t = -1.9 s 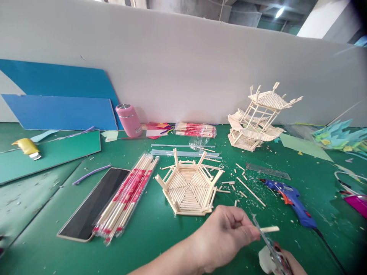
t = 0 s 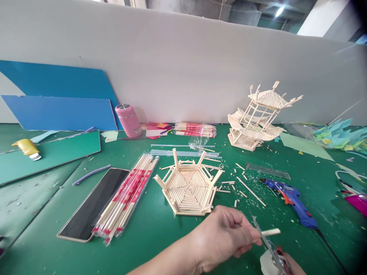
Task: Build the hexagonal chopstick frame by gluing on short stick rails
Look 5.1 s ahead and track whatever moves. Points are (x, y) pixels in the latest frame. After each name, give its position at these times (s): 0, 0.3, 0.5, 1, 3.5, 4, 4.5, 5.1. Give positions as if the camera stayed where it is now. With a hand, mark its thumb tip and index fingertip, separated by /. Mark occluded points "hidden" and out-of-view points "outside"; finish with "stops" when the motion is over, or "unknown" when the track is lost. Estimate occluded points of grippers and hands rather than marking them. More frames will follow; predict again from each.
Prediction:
red and yellow scissors: hidden hidden hidden (286, 242) (286, 248) (289, 237) (292, 222) (292, 222)
short wooden stick: (255, 235) (247, 231) (252, 241) (249, 214) (268, 243) (267, 255) (211, 256) (204, 224)
left hand: (268, 235)/(257, 245) (261, 231)/(255, 243) (278, 242)/(258, 250) (255, 213)/(252, 222) (270, 247)/(274, 258) (262, 259)/(278, 268) (207, 268)/(204, 244) (177, 212)/(185, 210)

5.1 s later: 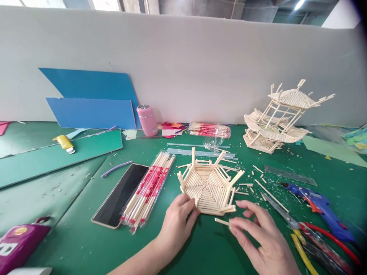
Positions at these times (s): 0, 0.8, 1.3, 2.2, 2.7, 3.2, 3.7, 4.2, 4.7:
hexagonal chopstick frame: (208, 188) (210, 188) (209, 181) (207, 167) (208, 171) (210, 171) (211, 171) (210, 170) (213, 168)
short wooden stick: (225, 222) (221, 191) (228, 176) (214, 166) (213, 168) (216, 168) (217, 168) (217, 168) (220, 167)
left hand: (197, 208)/(203, 207) (206, 188)/(201, 207) (213, 201)/(210, 180) (211, 178)/(207, 169) (209, 163)/(209, 177) (211, 162)/(213, 176) (214, 161)/(211, 175) (214, 167)/(212, 174) (218, 164)/(212, 172)
right hand: (237, 228)/(232, 225) (237, 197)/(232, 196) (230, 178)/(227, 178) (225, 166)/(218, 169) (226, 167)/(219, 173) (229, 167)/(221, 173) (228, 169)/(222, 175) (228, 170)/(221, 173) (234, 169)/(227, 171)

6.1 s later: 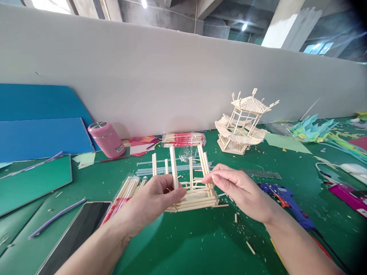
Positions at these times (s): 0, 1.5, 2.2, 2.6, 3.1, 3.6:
hexagonal chopstick frame: (187, 191) (185, 219) stops
red and yellow scissors: (315, 246) (315, 246) (288, 241) (287, 238) (307, 261) outside
short wooden stick: (202, 180) (248, 260) (245, 270) (241, 266) (245, 260) (244, 265)
left hand: (190, 191)/(184, 199) outside (242, 253)/outside (237, 248)/outside (251, 269)/outside (247, 273)/outside
right hand: (214, 176)/(200, 183) (255, 260)/outside (306, 252)/(298, 233) (291, 251)/(291, 232) outside/(300, 249) outside/(289, 274)

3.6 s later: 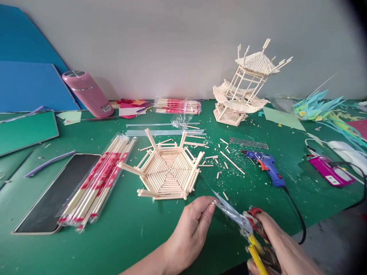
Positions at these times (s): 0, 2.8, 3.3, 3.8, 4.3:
short wooden stick: (213, 203) (220, 217) (221, 213) (221, 212) (222, 218)
left hand: (214, 208)/(223, 212) (222, 222)/(224, 238) (221, 216)/(222, 232) (222, 213)/(223, 226) (223, 218)/(222, 227)
right hand: (254, 252)/(250, 213) (246, 246)/(240, 212) (250, 242)/(241, 221) stops

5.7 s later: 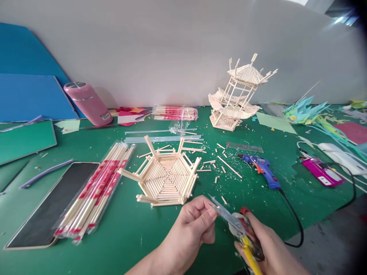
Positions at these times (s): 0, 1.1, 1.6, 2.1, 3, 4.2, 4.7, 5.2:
red and yellow scissors: (243, 234) (245, 237) (247, 239) (250, 242) (255, 249) (258, 183) stops
short wooden stick: (216, 209) (217, 215) (221, 222) (226, 226) (216, 215) hidden (175, 219) (172, 200)
left hand: (219, 210)/(214, 219) (219, 217)/(220, 226) (222, 224)/(222, 231) (225, 222)/(226, 235) (226, 227)/(227, 238) (178, 253)/(184, 230) (152, 211)/(154, 199) (151, 199)/(157, 206)
right hand: (245, 245)/(237, 221) (250, 249)/(239, 227) (250, 247)/(242, 233) unknown

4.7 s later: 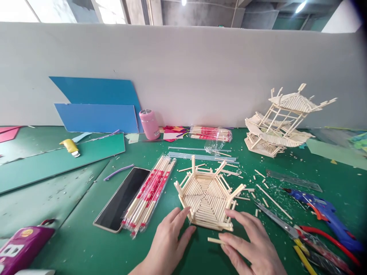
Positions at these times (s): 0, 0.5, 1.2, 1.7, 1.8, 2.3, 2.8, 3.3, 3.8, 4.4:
hexagonal chopstick frame: (206, 197) (207, 198) (206, 183) (210, 181) (211, 181) (213, 190) (215, 192) (216, 190) stops
short wooden stick: (217, 241) (218, 219) (220, 163) (237, 167) (229, 172) (220, 185) (221, 191) (224, 189) stops
left hand: (194, 225)/(195, 213) (198, 212)/(201, 221) (216, 199)/(207, 189) (211, 191)/(207, 184) (211, 190)/(208, 185) (214, 199)/(212, 192) (214, 186)/(213, 204) (216, 186)/(218, 172) (220, 187)/(220, 171) (224, 184)/(223, 173)
right hand: (229, 242)/(221, 239) (232, 220)/(224, 222) (224, 167)/(217, 168) (241, 171)/(230, 168) (238, 177)/(226, 172) (231, 185)/(227, 193) (234, 190)/(233, 205) (237, 189)/(227, 197) (238, 189)/(230, 198) (235, 191)/(228, 197)

